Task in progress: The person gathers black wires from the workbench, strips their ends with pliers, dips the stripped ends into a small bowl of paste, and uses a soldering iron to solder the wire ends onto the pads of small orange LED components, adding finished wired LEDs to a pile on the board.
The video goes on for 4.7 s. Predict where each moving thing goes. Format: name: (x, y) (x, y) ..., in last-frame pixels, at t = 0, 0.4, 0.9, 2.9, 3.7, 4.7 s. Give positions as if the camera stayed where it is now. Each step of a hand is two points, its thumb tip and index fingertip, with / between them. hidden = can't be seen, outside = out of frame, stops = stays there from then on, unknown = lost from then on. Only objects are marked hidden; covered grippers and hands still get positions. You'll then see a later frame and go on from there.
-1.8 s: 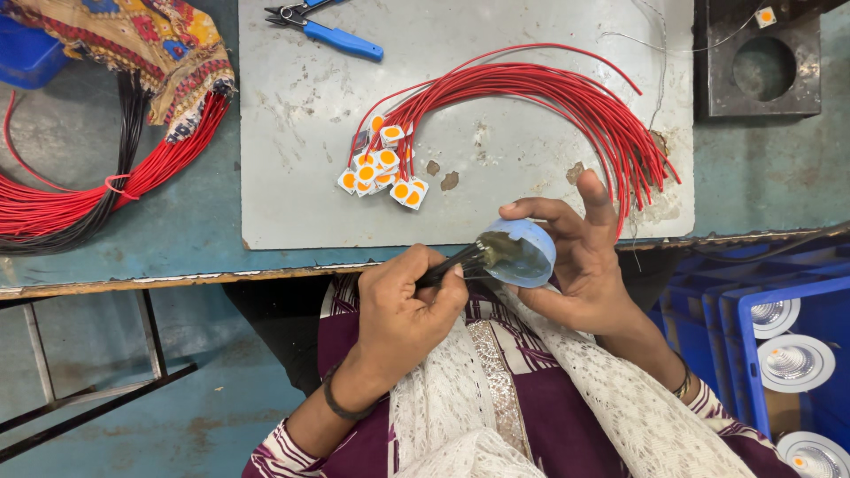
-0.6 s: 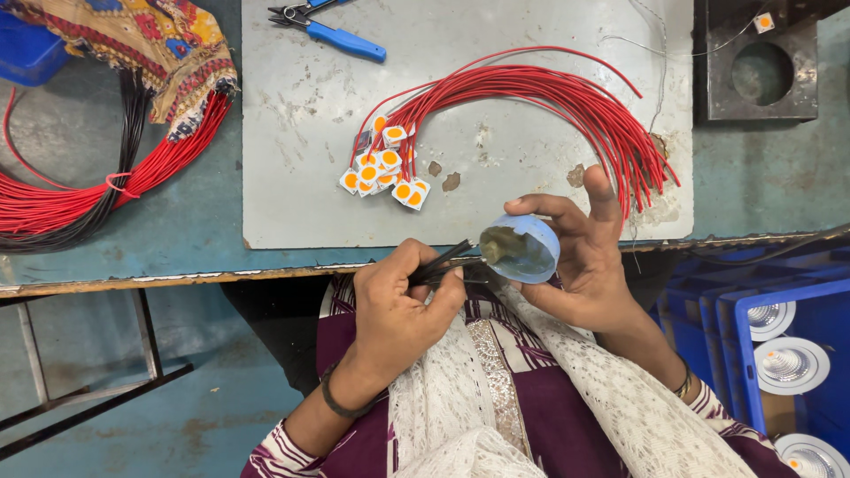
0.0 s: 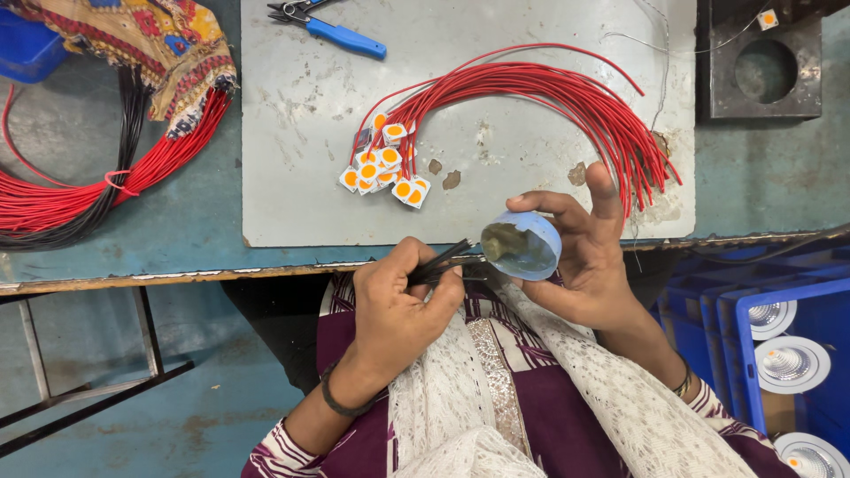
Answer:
small blue bowl of paste: (521, 246) (516, 250) (523, 246) outside (562, 1) (562, 1)
bunch of black wires: (428, 268) (433, 269) (420, 264) hidden (229, 220) (224, 216)
left hand: (453, 269)/(432, 282) (460, 270)/(438, 278) (451, 259)/(439, 264) outside/(13, 377) (322, 178)/(309, 186) (315, 193)/(305, 205)
right hand: (518, 281)/(596, 170) (517, 283)/(592, 172) (520, 280)/(600, 171) (579, 21)/outside (808, 139)/(820, 133) (677, 100)/(678, 82)

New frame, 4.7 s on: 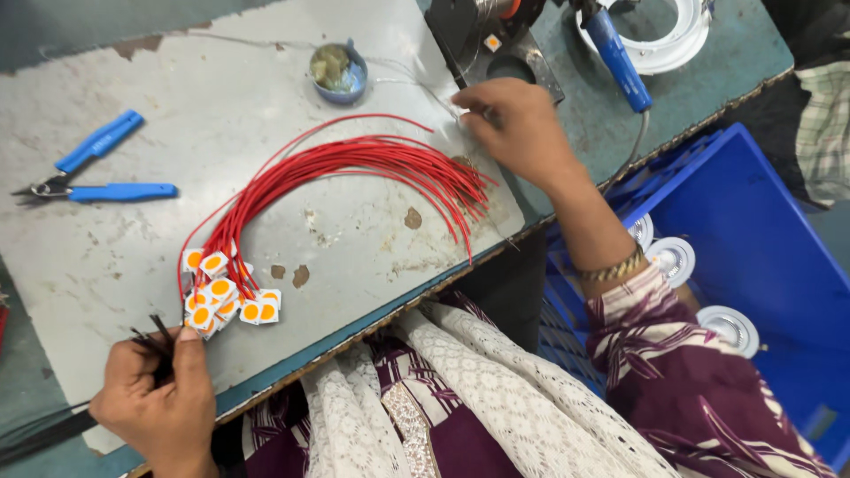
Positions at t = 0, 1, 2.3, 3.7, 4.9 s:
bunch of black wires: (80, 420) (90, 417) (100, 416) stops
blue soldering iron: (611, 50) (674, 111) (637, 229) (608, 226) (599, 199)
left hand: (186, 337)/(181, 353) (193, 338)/(186, 351) (201, 334)/(192, 353) (202, 334)/(193, 351) (204, 335)/(194, 340)
right hand: (474, 118)/(468, 104) (701, 110)/(681, 88) (639, 208)/(615, 206) (582, 216)/(571, 210) (624, 170)/(609, 183)

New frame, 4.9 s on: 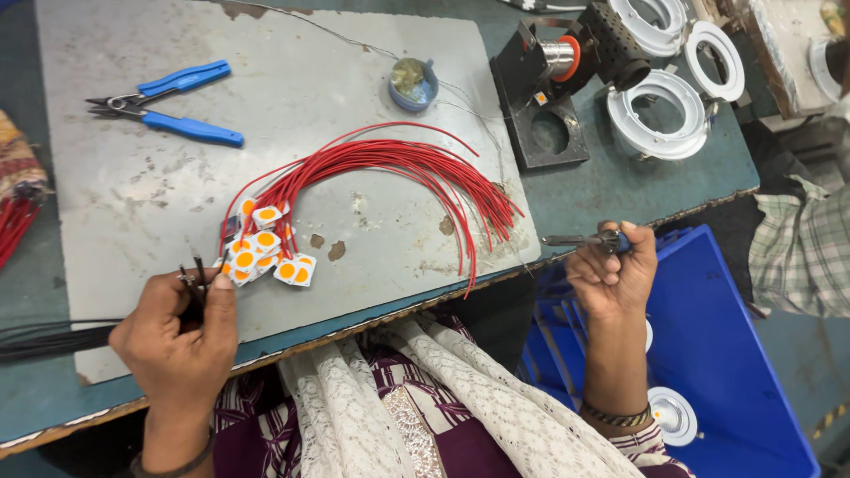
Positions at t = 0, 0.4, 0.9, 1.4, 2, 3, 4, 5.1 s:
bunch of black wires: (100, 337) (55, 340) (4, 336) outside (10, 333) (17, 325) (15, 331) (26, 338)
blue soldering iron: (608, 242) (570, 217) (348, 185) (307, 193) (259, 219) (424, 221) (382, 236) (383, 239)
bunch of orange LEDs with red wires: (339, 175) (339, 175) (339, 175) (373, 170) (358, 165) (342, 173) stops
orange LED with red wire: hidden hidden (218, 263) (218, 263) (225, 258) (248, 260) stops
left hand: (222, 280)/(208, 283) (228, 301)/(214, 297) (193, 284)/(180, 288) (229, 308)/(212, 302) (245, 313)/(221, 304) (268, 309)/(242, 261) (272, 305)/(240, 268) (263, 293)/(246, 275)
right hand: (629, 225)/(616, 232) (603, 202)/(574, 210) (337, 216)/(334, 175) (292, 243)/(275, 185) (265, 255)/(226, 223) (391, 220)/(401, 207) (332, 247)/(340, 237) (330, 257)/(330, 242)

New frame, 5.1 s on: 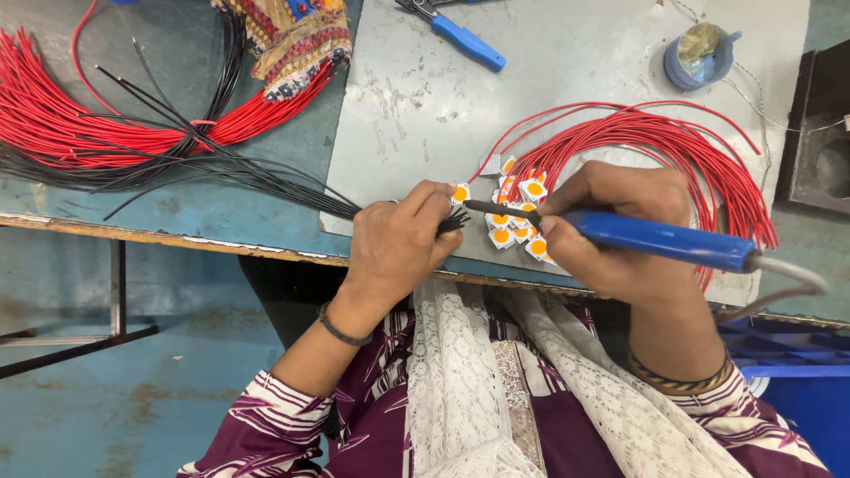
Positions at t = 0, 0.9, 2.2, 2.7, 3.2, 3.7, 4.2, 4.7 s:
bunch of black wires: (292, 186) (293, 184) (289, 185) (288, 186) (241, 171) (238, 181) (263, 173) (274, 166)
blue soldering iron: (611, 230) (601, 222) (611, 221) (633, 213) (579, 156) (503, 128) (486, 144) (480, 180)
orange LED with red wire: (460, 194) (461, 193) (460, 193) (463, 194) (419, 127) (416, 128) (426, 125) (426, 125)
orange LED with red wire: (491, 166) (491, 166) (491, 166) (491, 166) (491, 166) (473, 160) (452, 174) (447, 202)
left hand: (450, 225)/(447, 203) (451, 225)/(448, 204) (450, 225)/(450, 199) (450, 226)/(448, 202) (392, 153)/(376, 138) (379, 142)/(370, 134) (413, 197)/(411, 180) (422, 213)/(426, 202)
right hand: (548, 224)/(552, 210) (539, 219)/(544, 207) (553, 214)/(556, 202) (576, 205)/(580, 194) (552, 171)/(556, 133) (489, 168)/(478, 125) (463, 178)/(462, 131) (464, 210)/(457, 175)

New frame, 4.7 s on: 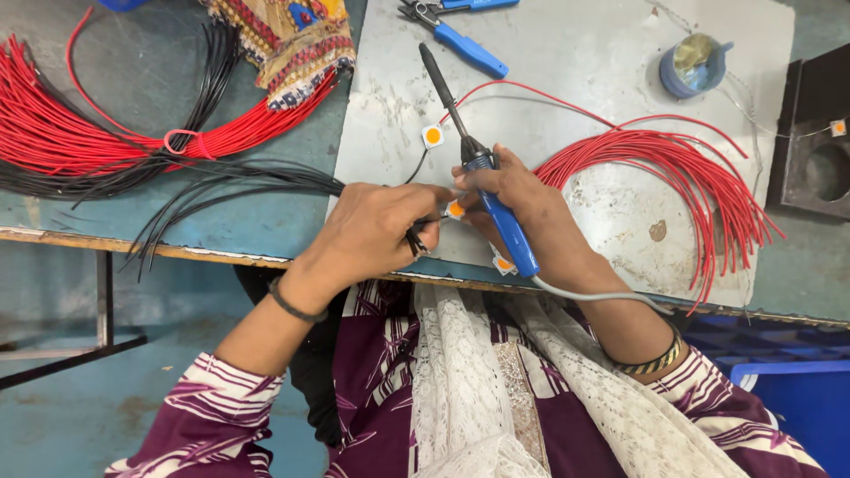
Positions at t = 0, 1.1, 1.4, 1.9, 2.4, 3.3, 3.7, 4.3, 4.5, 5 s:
bunch of black wires: (286, 177) (276, 172) (276, 173) (278, 173) (277, 172) (276, 174) (275, 176) (266, 190) (273, 196) (276, 204)
blue soldering iron: (487, 189) (608, 247) (603, 250) (596, 257) (600, 256) (647, 257) (610, 244) (645, 252) (650, 244) (555, 202)
orange LED with red wire: (456, 210) (457, 207) (457, 207) (457, 207) (457, 207) (458, 210) (458, 211) (447, 166) (447, 153) (457, 170)
left hand: (431, 221)/(435, 210) (429, 222)/(443, 204) (430, 223)/(444, 203) (431, 223)/(444, 203) (433, 225)/(443, 204) (432, 224)/(442, 207) (433, 226)/(441, 210) (416, 187)/(409, 165) (412, 177)/(410, 158) (429, 197)/(423, 167)
right hand: (471, 217)/(466, 184) (573, 237)/(575, 225) (563, 240)/(566, 224) (548, 243)/(549, 232) (550, 241)/(554, 230) (608, 244)/(606, 231) (569, 233)/(568, 224) (638, 240)/(630, 228) (641, 232)/(631, 214) (525, 213)/(538, 197)

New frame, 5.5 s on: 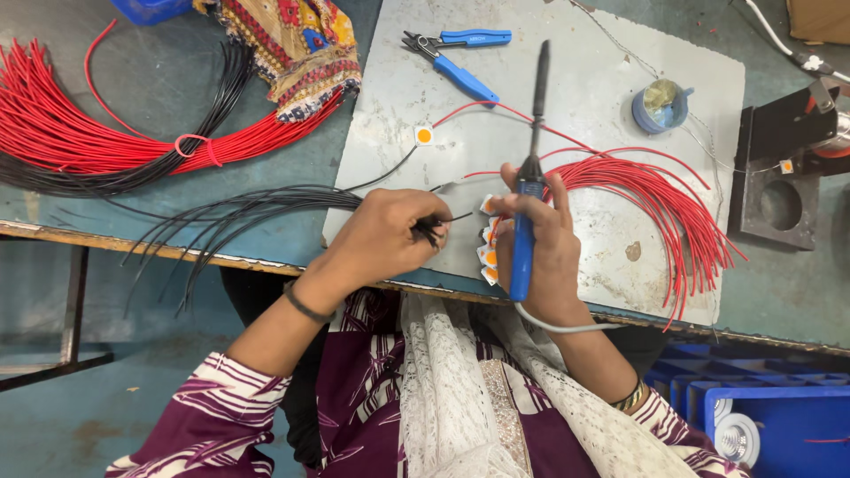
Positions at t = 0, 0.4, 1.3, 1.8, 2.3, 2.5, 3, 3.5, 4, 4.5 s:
bunch of black wires: (299, 198) (321, 167) stops
blue soldering iron: (527, 199) (527, 198) (639, 239) (641, 266) (618, 255) (615, 254) (617, 256) (613, 254) (603, 265) (634, 167)
left hand: (442, 228)/(442, 218) (459, 223)/(476, 209) (466, 224)/(479, 203) (465, 219)/(481, 202) (467, 229)/(478, 205) (467, 228)/(474, 206) (467, 229)/(477, 204) (471, 229)/(478, 204) (469, 226)/(480, 204) (469, 219)/(478, 202)
right hand: (507, 219)/(510, 203) (507, 223)/(513, 198) (631, 261)/(646, 217) (624, 247)/(622, 243) (599, 237)/(598, 232) (592, 235)/(593, 231) (585, 236)/(589, 232) (572, 235)/(577, 231) (565, 243)/(574, 243) (614, 148)/(612, 147)

